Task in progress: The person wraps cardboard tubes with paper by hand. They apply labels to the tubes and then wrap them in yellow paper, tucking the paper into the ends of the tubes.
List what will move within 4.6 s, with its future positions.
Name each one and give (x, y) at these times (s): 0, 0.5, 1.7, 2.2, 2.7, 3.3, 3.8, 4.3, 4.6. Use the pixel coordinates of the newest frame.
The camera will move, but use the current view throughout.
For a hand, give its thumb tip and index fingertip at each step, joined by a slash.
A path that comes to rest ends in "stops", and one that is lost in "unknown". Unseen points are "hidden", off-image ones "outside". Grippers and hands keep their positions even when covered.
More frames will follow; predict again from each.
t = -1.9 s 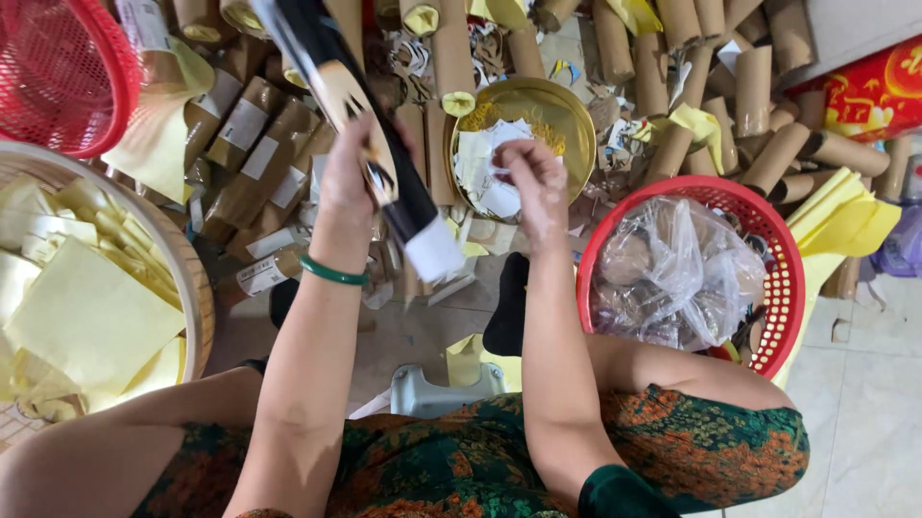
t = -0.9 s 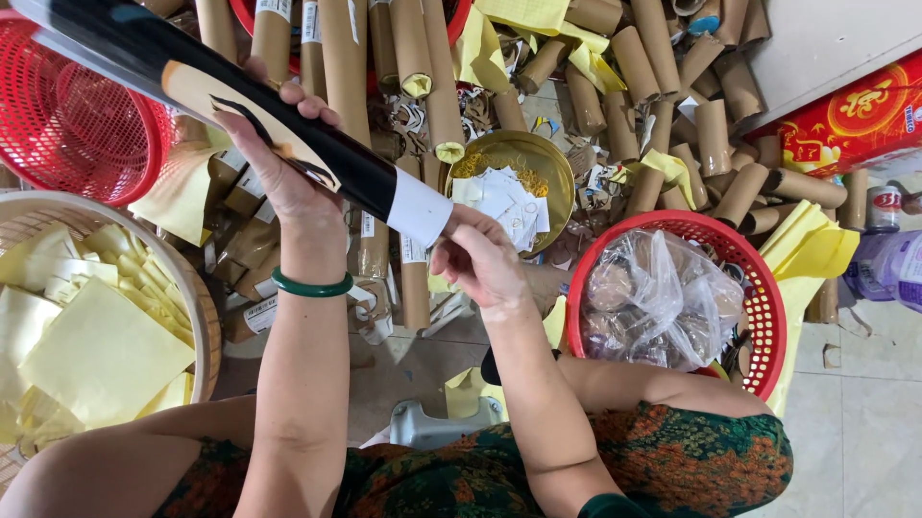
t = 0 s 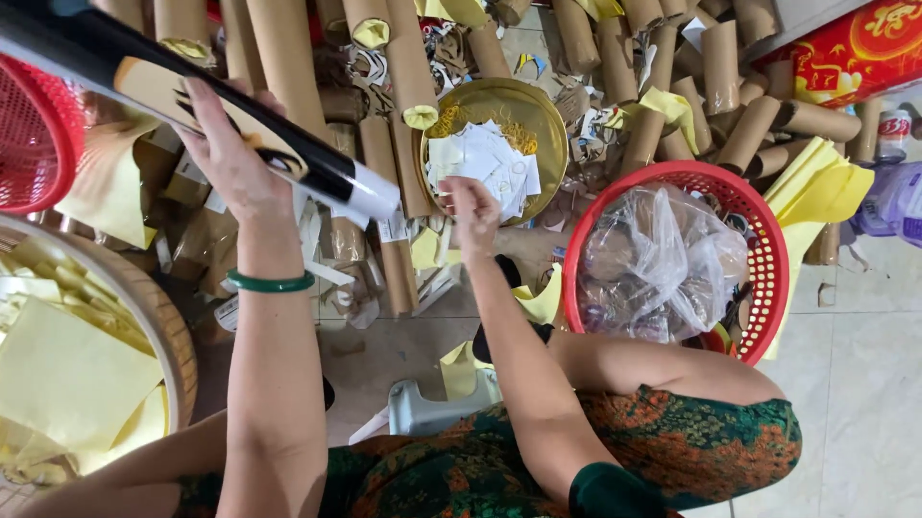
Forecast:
rolled black printed poster: (209, 115) (346, 166) (366, 172) (368, 212) (381, 214) (380, 224) (360, 212) (381, 199) (384, 198)
small white printed label: hidden (472, 148) (411, 215) (420, 248) (420, 250) (423, 260) (397, 241) (424, 224) (420, 226)
white paper slip: hidden hidden hidden hidden hidden hidden (448, 214) (454, 228) (511, 197)
left hand: (198, 88)/(207, 86) (374, 193)/(378, 186) (393, 198)/(374, 153) (402, 259)/(376, 186) (408, 256)/(385, 192) (411, 264)/(385, 200) (398, 247)/(374, 202) (417, 230)/(396, 190) (415, 230)/(393, 190)
right hand: (453, 183)/(447, 180) (453, 159)/(467, 148) (411, 248)/(414, 235) (425, 278)/(435, 239) (424, 292)/(439, 246) (433, 289)/(441, 258) (467, 225)/(469, 222) (434, 231)/(434, 208) (505, 190)/(516, 186)

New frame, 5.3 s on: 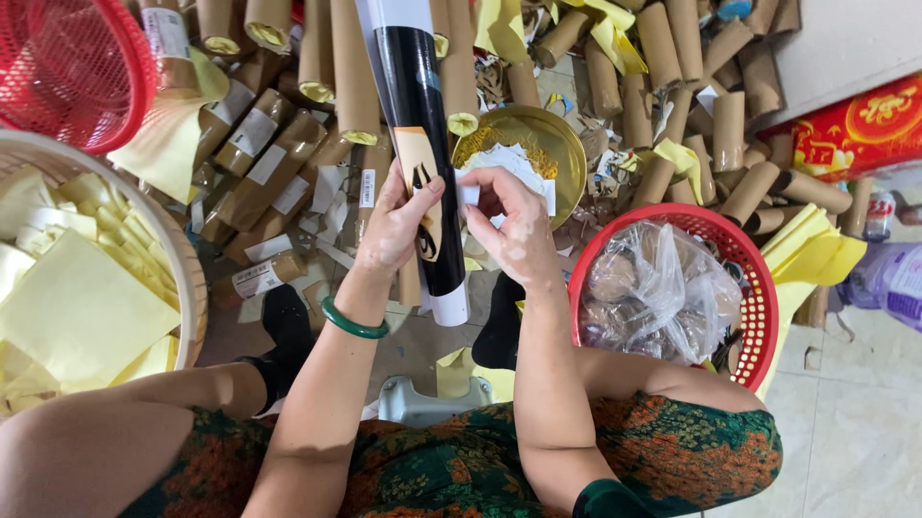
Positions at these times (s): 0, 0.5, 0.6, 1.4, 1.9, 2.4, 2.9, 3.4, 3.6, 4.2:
rolled black printed poster: (419, 155) (391, 163) (381, 166) (471, 208) (537, 284) (542, 307) (524, 289) (514, 288) (504, 276) (434, 260)
small white printed label: (467, 190) (413, 203) (406, 212) (486, 270) (533, 330) (536, 350) (521, 324) (514, 319) (504, 307) (442, 284)
small yellow paper scrap: hidden hidden hidden (549, 389) (549, 389) (549, 389) (549, 389) (525, 335) (532, 284) (528, 224)
left hand: (436, 183)/(427, 149) (417, 190)/(398, 147) (405, 194)/(387, 149) (488, 247)/(482, 176) (546, 315)/(549, 257) (553, 335)/(559, 297) (537, 309)/(539, 288) (527, 303)/(530, 286) (515, 291)/(516, 271) (441, 262)/(453, 248)
right hand: (466, 210)/(462, 192) (444, 191)/(429, 179) (435, 178)/(424, 167) (510, 224)/(545, 203) (576, 323)/(592, 294) (586, 346)/(589, 321) (572, 264)/(574, 253) (542, 274)/(541, 266) (566, 267)/(561, 264) (599, 267)/(603, 247)

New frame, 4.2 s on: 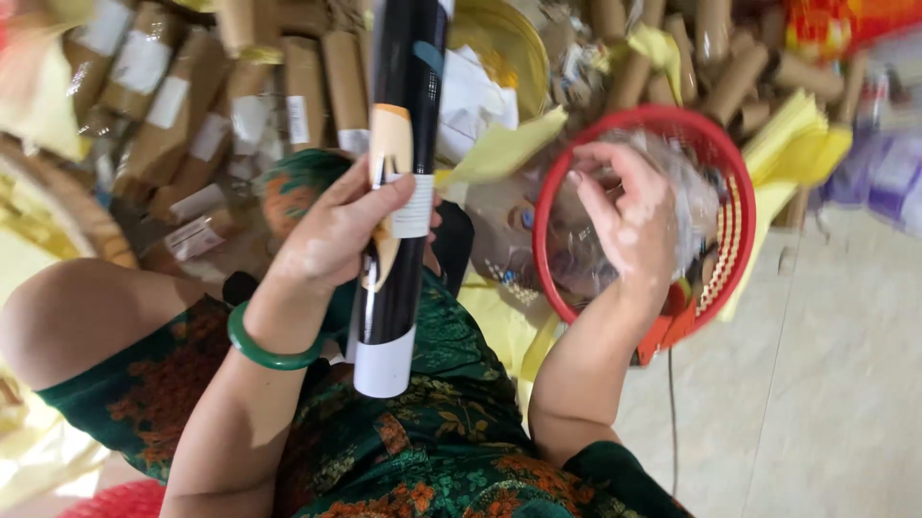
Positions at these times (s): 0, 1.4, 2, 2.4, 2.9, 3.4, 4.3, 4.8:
rolled black printed poster: (399, 180) (31, 260) outside (14, 13) (385, 152) (387, 184) (313, 102) (365, 146)
small white printed label: (411, 206) (49, 255) outside (104, 115) (395, 178) (401, 205) (332, 187) hidden
long yellow grid-lined paper sheet: hidden (94, 165) (64, 170) (195, 89) (466, 176) (440, 177) (532, 237) (322, 193)
small yellow paper scrap: (504, 148) (484, 139) (484, 139) hidden hidden hidden hidden hidden
left hand: (407, 180)/(419, 166) (26, 243)/(34, 251) outside (54, 79)/outside (396, 152)/(396, 121) (398, 190)/(398, 159) (329, 163)/(330, 88) (369, 209)/(344, 103)
right hand: (578, 178)/(582, 154) (85, 160)/(95, 158) (72, 32)/(71, 39) outside (663, 131)/(667, 122) (456, 123)/(468, 75) (563, 187)/(552, 171) (323, 166)/(294, 141)

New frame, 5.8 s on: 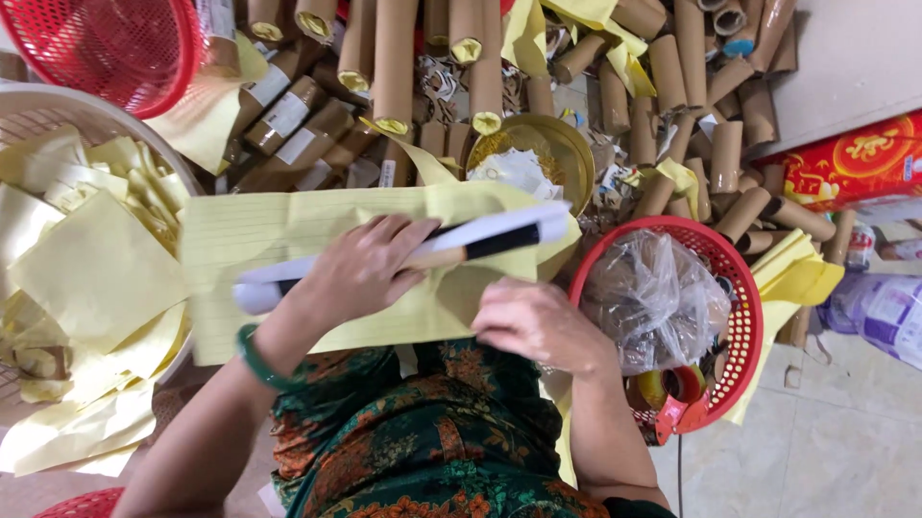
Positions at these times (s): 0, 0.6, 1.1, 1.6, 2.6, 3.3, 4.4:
rolled black printed poster: (403, 256) (345, 294) (353, 292) (357, 295) (436, 227) (410, 224) (406, 310)
long yellow grid-lined paper sheet: (367, 266) (320, 281) (340, 274) (337, 279) (365, 291) (336, 293) (365, 263)
left hand: (424, 275)/(427, 216) (375, 305)/(384, 251) (379, 306)/(400, 246) (378, 311)/(408, 251) (442, 261)/(417, 204) (414, 248)/(406, 203) (419, 339)/(450, 270)
right hand: (484, 332)/(487, 321) (524, 212)/(516, 205) (551, 208)/(547, 213) (536, 221)/(521, 227) (555, 217)/(561, 225) (545, 217)/(542, 208) (566, 213)/(564, 203)

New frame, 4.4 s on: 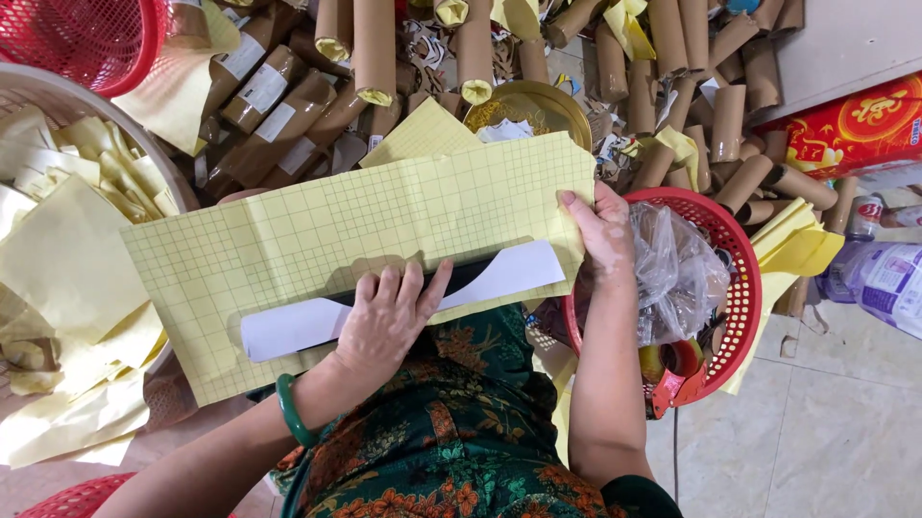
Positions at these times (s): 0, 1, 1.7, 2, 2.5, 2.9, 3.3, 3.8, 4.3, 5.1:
rolled black printed poster: (403, 299) (406, 253) (450, 234) hidden hidden hidden hidden hidden hidden hidden
long yellow grid-lined paper sheet: (360, 252) (341, 267) (344, 272) (369, 257) (384, 259) (375, 262) (382, 230) (443, 181) (424, 123) (461, 74)
left hand: (417, 328)/(448, 258) (412, 274)/(406, 238) (369, 287)/(357, 253) (391, 278)/(389, 234) (390, 293)/(385, 237) (387, 291)/(362, 232) (374, 254)/(383, 204) (417, 163)/(436, 143) (377, 167)/(362, 104) (421, 197)/(411, 146)
right hand: (565, 195)/(563, 185) (477, 258)/(495, 243) (488, 245)/(476, 226) (598, 223)/(588, 187) (483, 285)/(463, 236) (446, 279)/(474, 222) (464, 236)/(462, 192) (513, 213)/(517, 156) (692, 100)/(700, 67) (640, 1)/outside

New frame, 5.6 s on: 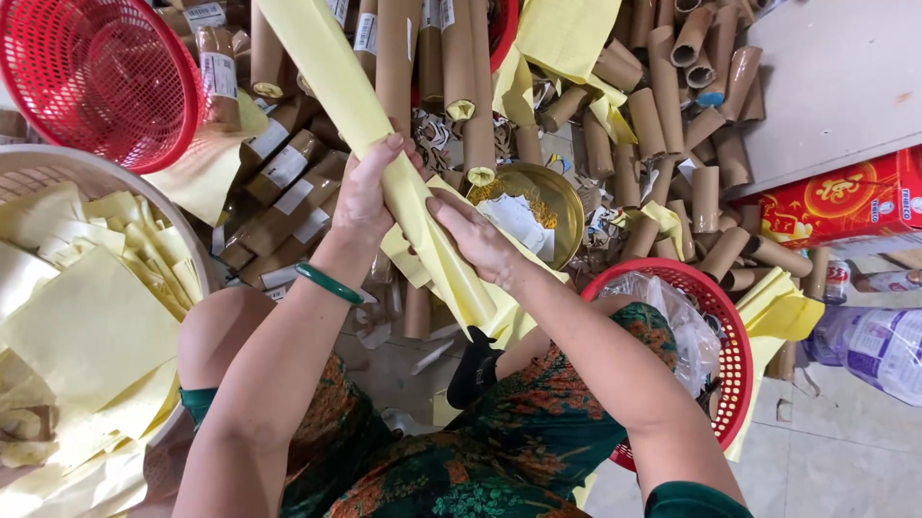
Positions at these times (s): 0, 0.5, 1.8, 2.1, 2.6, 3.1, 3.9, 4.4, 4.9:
long yellow grid-lined paper sheet: (382, 158) (410, 149) (398, 113) (393, 109) (397, 121) (398, 167) (381, 156) (327, 113) (378, 112)
left hand: (397, 139)/(398, 129) (435, 154)/(430, 122) (447, 139)/(419, 108) (453, 143)/(423, 112) (434, 126)/(418, 118) (351, 99)/(380, 115) (371, 121)/(381, 129) (362, 105)/(372, 114) (420, 114)/(397, 93)
right hand: (434, 201)/(412, 205) (437, 256)/(422, 225) (423, 239)/(439, 189) (426, 238)/(440, 203) (426, 232)/(434, 181) (447, 250)/(437, 163) (466, 204)/(479, 197) (436, 228)/(452, 220) (411, 233)/(410, 181)

